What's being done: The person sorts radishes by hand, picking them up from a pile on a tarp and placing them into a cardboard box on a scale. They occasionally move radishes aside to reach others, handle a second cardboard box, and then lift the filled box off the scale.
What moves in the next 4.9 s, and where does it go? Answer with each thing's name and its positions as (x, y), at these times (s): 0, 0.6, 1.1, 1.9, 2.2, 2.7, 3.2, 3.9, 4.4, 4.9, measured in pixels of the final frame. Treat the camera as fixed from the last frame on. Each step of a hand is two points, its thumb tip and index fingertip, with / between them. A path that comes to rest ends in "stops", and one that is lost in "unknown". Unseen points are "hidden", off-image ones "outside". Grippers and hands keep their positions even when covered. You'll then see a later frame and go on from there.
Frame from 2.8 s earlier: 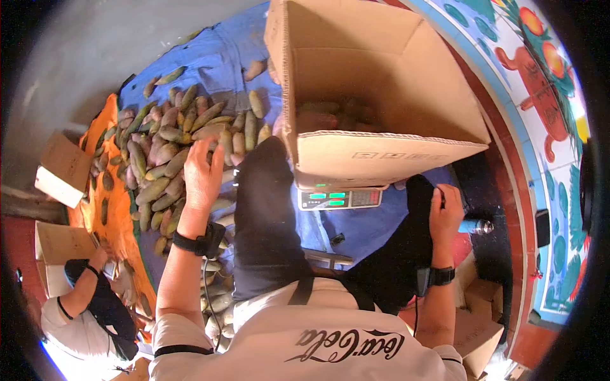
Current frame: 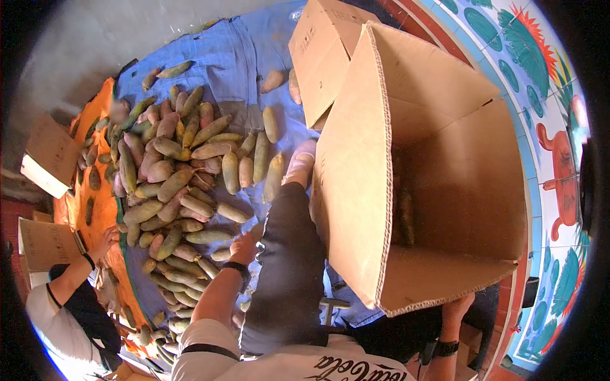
plump pink radish: hidden (240, 276) (223, 218) (380, 268) (395, 280) stops
left hand: (254, 250)/(248, 235) (244, 277)/(242, 273) (224, 256)/(199, 231) (425, 292)/(447, 268) (384, 308)/(385, 258) (317, 281)/(296, 230) (300, 281)/(281, 235) stops

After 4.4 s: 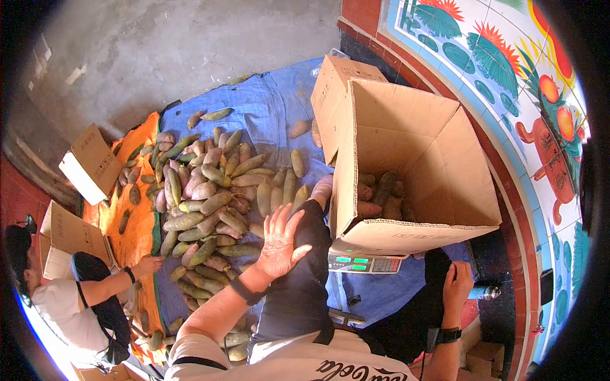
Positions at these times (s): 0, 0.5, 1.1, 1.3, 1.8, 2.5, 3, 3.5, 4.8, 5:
pale green radish: (254, 266) (254, 266) (254, 266) (254, 266) (254, 266) (254, 266) (254, 266) (258, 263) (266, 251) (265, 256)
right hand: (454, 267)/(455, 264) (454, 266)/(455, 265) (454, 266)/(454, 264) (454, 266)/(454, 265) (454, 265)/(455, 264) (451, 257)/(452, 255) (446, 256)/(446, 255) (445, 257)/(446, 256) (440, 281)/(449, 271) unknown

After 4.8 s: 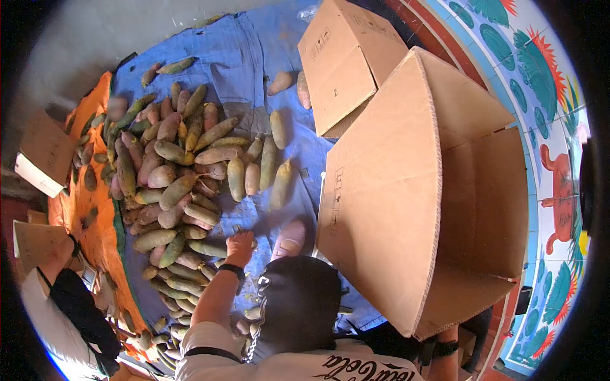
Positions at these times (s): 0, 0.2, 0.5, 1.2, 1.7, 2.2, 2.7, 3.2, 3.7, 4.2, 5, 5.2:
pale green radish: (244, 243) (243, 251) (241, 277) (411, 340) hidden hidden hidden hidden hidden hidden hidden hidden
left hand: (252, 246)/(250, 239) (250, 258)/(249, 246) (246, 270)/(233, 259) (371, 345)/(356, 354) (400, 312)/(398, 266) (347, 303)/(333, 253) (345, 292)/(340, 250) (332, 287)/(334, 246) (237, 207)/(239, 198) (243, 221)/(238, 219) (286, 215)/(281, 195) (285, 215)/(284, 197)

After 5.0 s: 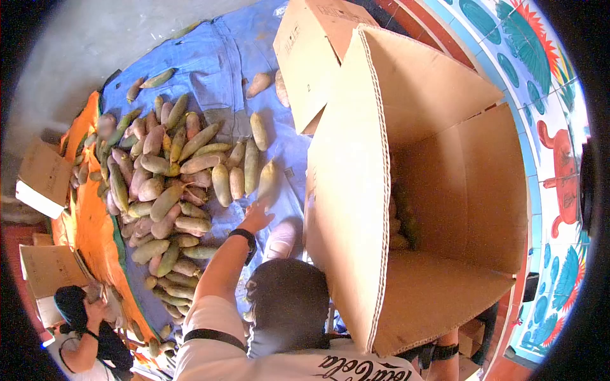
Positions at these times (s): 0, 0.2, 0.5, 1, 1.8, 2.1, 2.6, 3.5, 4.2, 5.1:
tapered yellow-green radish: (267, 183) (267, 182) (267, 183) (249, 232) (247, 214) (448, 262) hidden hidden hidden hidden
left hand: (273, 217)/(267, 197) (274, 216)/(272, 198) (276, 217)/(274, 205) (255, 252)/(252, 239) (245, 333)/(227, 307) (398, 356)/(431, 341) (345, 346)/(334, 293) (309, 319)/(302, 271) (310, 312)/(305, 273) (333, 316)/(329, 277)
right hand: (438, 308)/(447, 300) (438, 309)/(447, 302) (439, 304)/(446, 297) (443, 288)/(449, 280) (450, 291)/(451, 291) (451, 294)/(453, 294) (453, 294)/(454, 294) (447, 290)/(449, 291) (435, 291)/(436, 292) (502, 314)/(506, 311)

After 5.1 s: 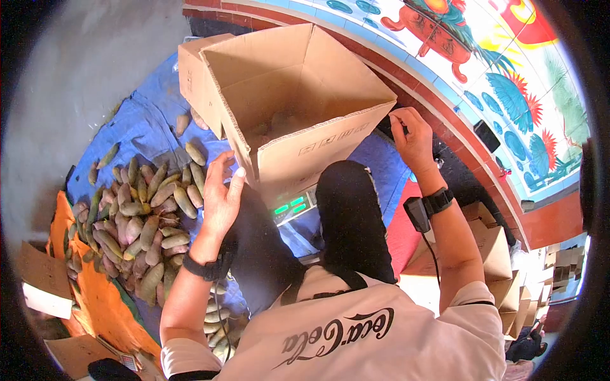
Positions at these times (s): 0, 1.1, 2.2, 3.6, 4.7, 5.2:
large open cardboard box: (291, 112) (292, 104) (297, 101) (286, 102) (361, 121) (427, 162)
left hand: (242, 170)/(231, 153) (234, 138)/(229, 130) (252, 125)/(233, 117) (228, 109)/(221, 118) (297, 107)/(288, 106) (393, 120)/(386, 120)
right hand: (394, 118)/(396, 114) (388, 89)/(386, 86) (386, 87)/(385, 88) (363, 86)/(371, 89) (447, 179)/(444, 187) (472, 232)/(469, 242)

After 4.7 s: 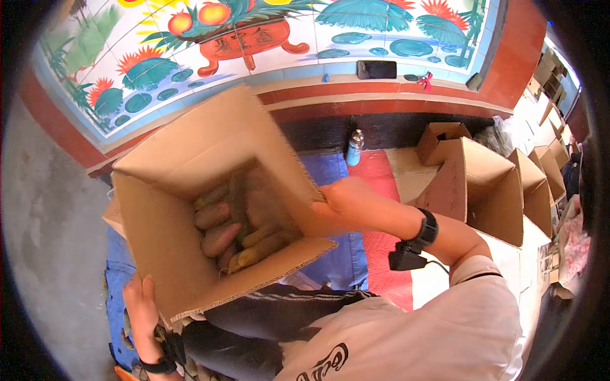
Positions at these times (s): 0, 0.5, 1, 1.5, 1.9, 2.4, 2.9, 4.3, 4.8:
large open cardboard box: (224, 205) (312, 179) (353, 192) (361, 186) (374, 185) stops
open cardboard box with radishes: (474, 195) (474, 195) (474, 195) (474, 195) (474, 195) (487, 208) (477, 205) stops
open brown cardboard box: (534, 190) (534, 190) (534, 190) (534, 190) (534, 190) (534, 190) (534, 190) (537, 197) (538, 202)
left hand: (146, 277)/(147, 274) (217, 209)/(219, 207) (273, 180)/(269, 183) (251, 193)/(251, 204) (181, 247)/(185, 252) (198, 295)/(195, 289) (208, 301)/(202, 291) (202, 278)/(198, 274) (199, 269)/(197, 271)
right hand: (315, 206)/(328, 206) (399, 220)/(410, 225) (416, 235)/(428, 243) (419, 213)/(429, 218) (432, 187)/(440, 188) (456, 175)/(465, 171) (458, 193)/(458, 194) (519, 211)/(520, 208) (529, 229)/(530, 231)

